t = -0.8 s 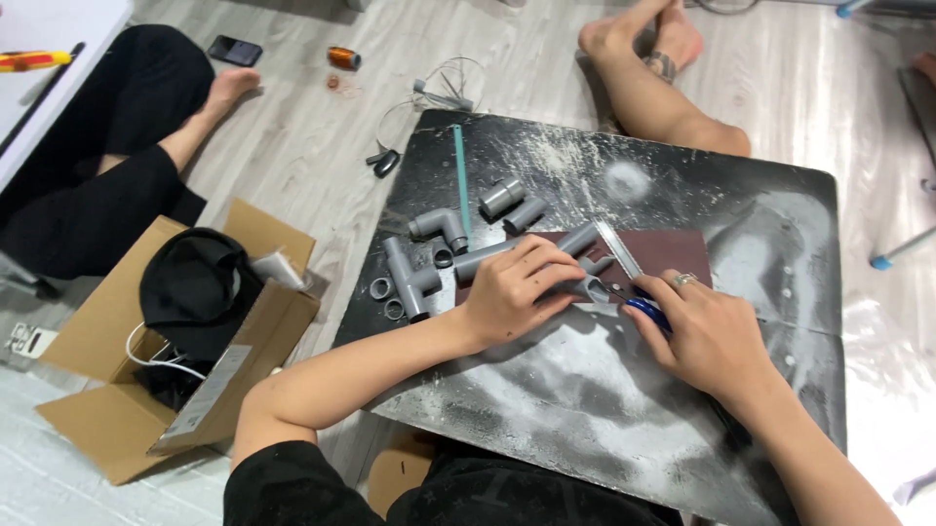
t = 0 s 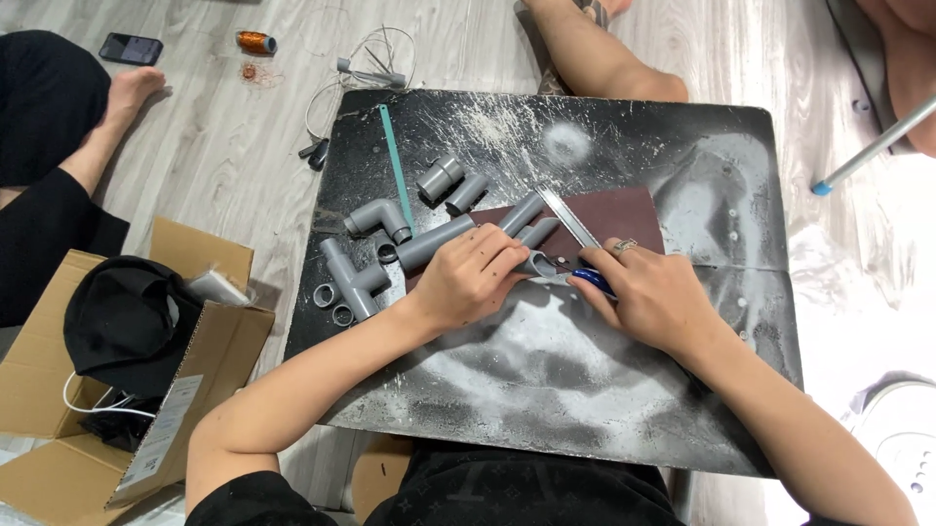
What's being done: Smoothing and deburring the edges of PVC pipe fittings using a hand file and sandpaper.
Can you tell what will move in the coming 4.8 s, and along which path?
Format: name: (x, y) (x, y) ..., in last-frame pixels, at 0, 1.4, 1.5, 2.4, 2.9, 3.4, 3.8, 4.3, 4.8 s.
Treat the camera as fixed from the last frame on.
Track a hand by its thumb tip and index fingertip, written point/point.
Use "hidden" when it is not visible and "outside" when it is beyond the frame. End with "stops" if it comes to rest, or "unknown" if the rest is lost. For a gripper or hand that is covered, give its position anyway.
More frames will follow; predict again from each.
left hand: (535, 264)/(526, 252) (523, 254)/(524, 241) (521, 253)/(524, 240) (526, 249)/(526, 239) (518, 250)/(527, 242) (519, 251)/(531, 244) (528, 252)/(530, 242) stops

